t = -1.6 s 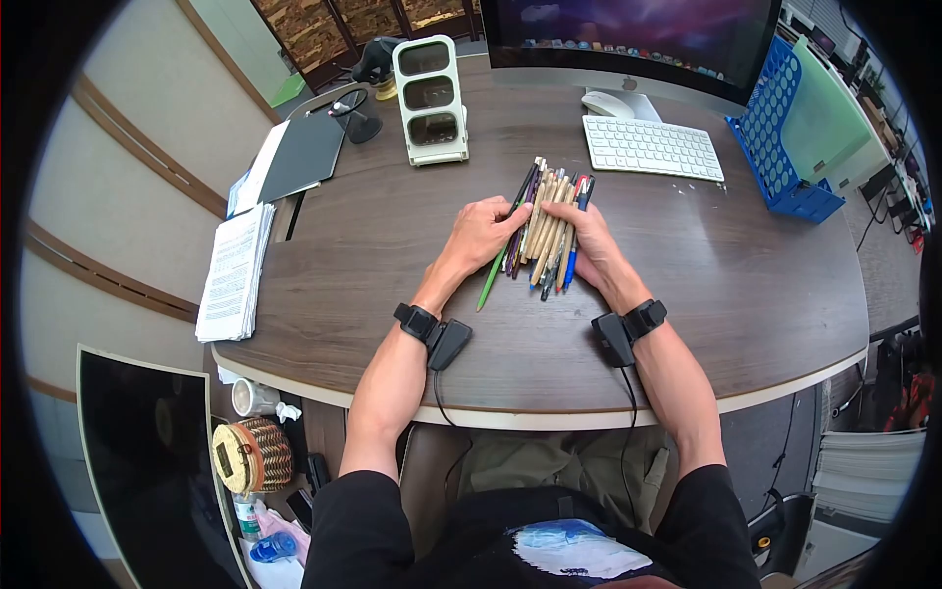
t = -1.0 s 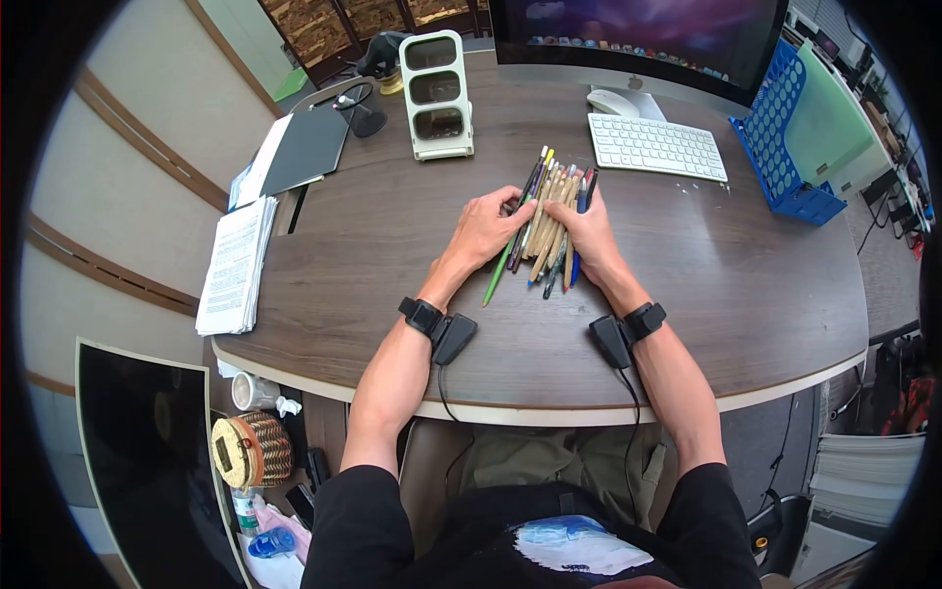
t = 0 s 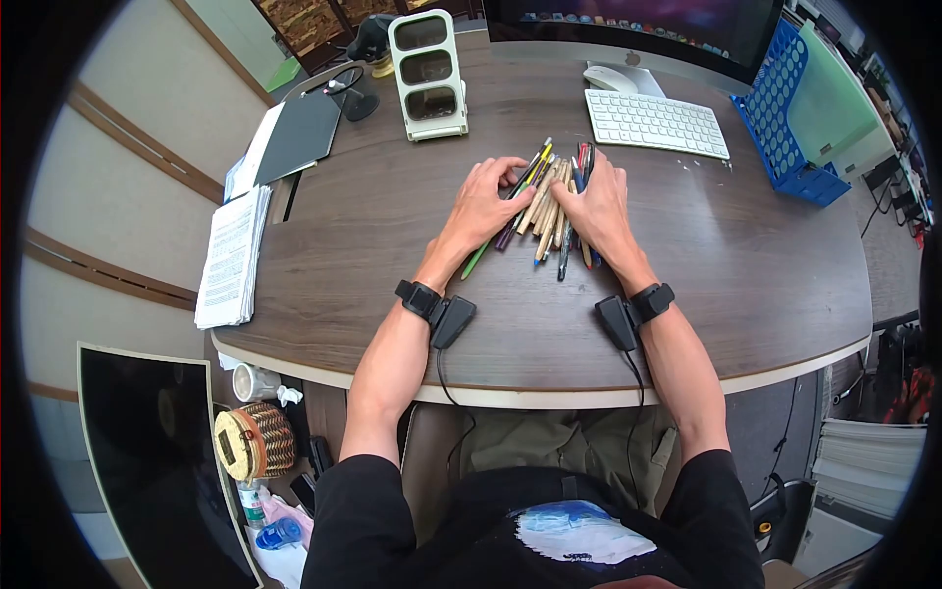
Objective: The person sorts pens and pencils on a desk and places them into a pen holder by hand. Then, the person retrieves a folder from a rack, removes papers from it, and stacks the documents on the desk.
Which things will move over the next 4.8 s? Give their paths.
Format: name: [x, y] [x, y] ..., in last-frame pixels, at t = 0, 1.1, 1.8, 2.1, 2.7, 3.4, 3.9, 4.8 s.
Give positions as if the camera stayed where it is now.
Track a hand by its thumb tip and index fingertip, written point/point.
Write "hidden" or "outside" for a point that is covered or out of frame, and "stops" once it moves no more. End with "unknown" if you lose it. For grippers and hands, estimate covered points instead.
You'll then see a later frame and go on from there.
dark pencil with silver end: hidden hidden hidden [560, 174] [529, 177] stops
left hand: [535, 191]/[525, 169] [542, 185]/[532, 174] [543, 181]/[531, 175] [547, 183]/[538, 171] [503, 185]/[494, 182] stops
right hand: [553, 185]/[590, 152] [611, 156]/[611, 149] [609, 156]/[608, 150] [586, 165]/[582, 147] [567, 176]/[560, 166] [563, 179]/[556, 170] [562, 182]/[557, 172] [567, 169]/[561, 165]

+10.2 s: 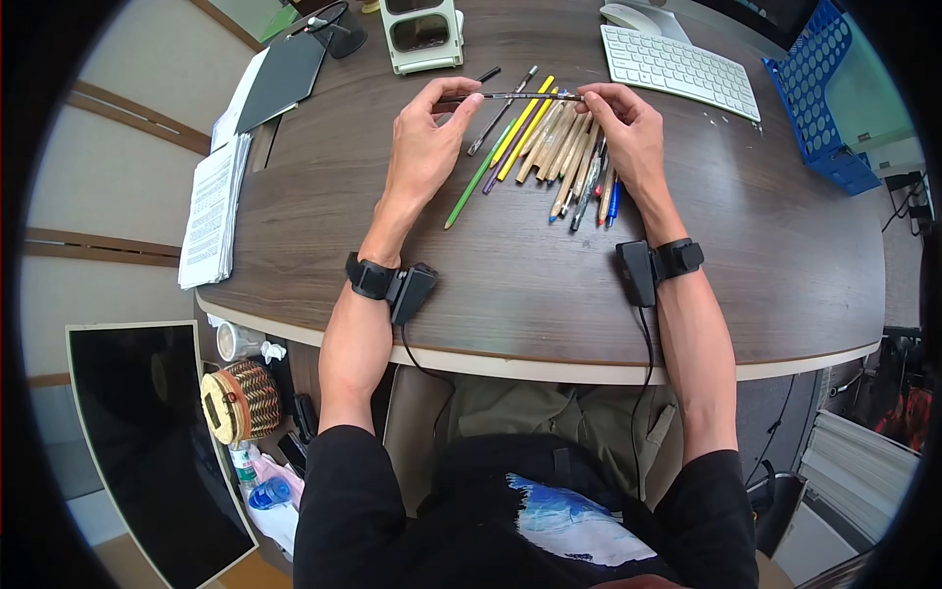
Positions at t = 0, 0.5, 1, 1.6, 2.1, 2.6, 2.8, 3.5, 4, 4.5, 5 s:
left hand: [480, 99]/[476, 84] [471, 98]/[468, 83] [467, 101]/[465, 81] [469, 103]/[464, 80] [472, 104]/[468, 82] [476, 100]/[471, 80] [482, 99]/[473, 78] [505, 110]/[495, 88] [503, 112]/[495, 87] [497, 104]/[483, 83] [484, 95]/[470, 79]

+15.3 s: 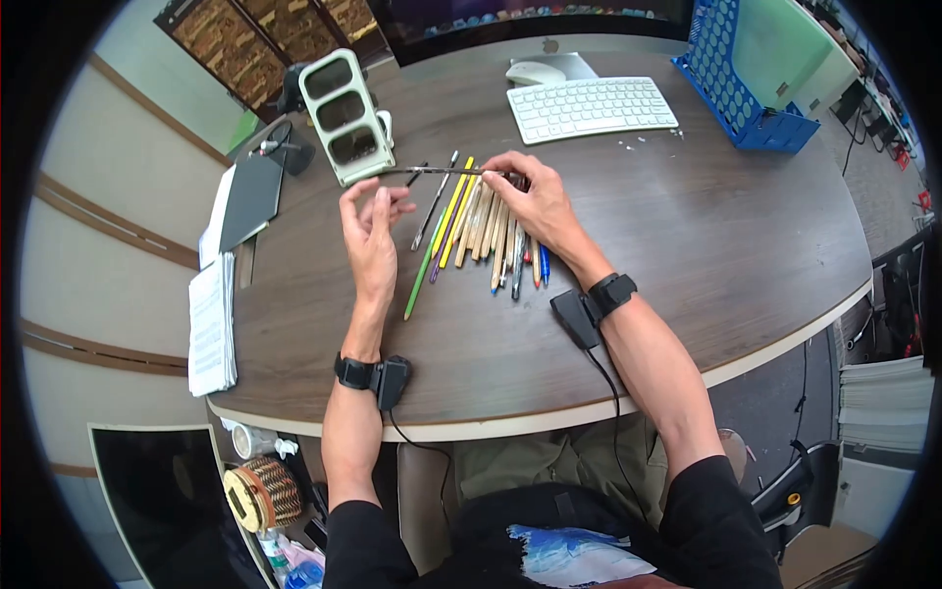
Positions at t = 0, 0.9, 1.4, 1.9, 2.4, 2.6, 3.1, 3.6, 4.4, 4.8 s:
bundle of pens and pencils: [484, 228] [492, 221] [500, 219] [493, 216] [474, 210] [468, 223] [466, 229] [470, 227] [452, 218] [447, 213]
dark pencil with silver end: [436, 171] [531, 107] [555, 102] [560, 105] [507, 104] [475, 140] [473, 194] hidden hidden hidden
left hand: [384, 193]/[379, 183] [510, 238]/[460, 195] [549, 261]/[485, 183] [536, 250]/[488, 182] [480, 259]/[464, 198] [460, 266]/[463, 213] [473, 267]/[456, 210] [502, 264]/[464, 182] [453, 254]/[416, 206] [455, 249]/[415, 208]
right hand: [487, 178]/[489, 172] [537, 148]/[532, 147] [539, 142]/[527, 142] [538, 141]/[528, 137] [534, 143]/[531, 139] [522, 158]/[520, 153] [513, 181]/[508, 182] [507, 190]/[496, 192] [513, 176]/[509, 168] [514, 175]/[509, 168]

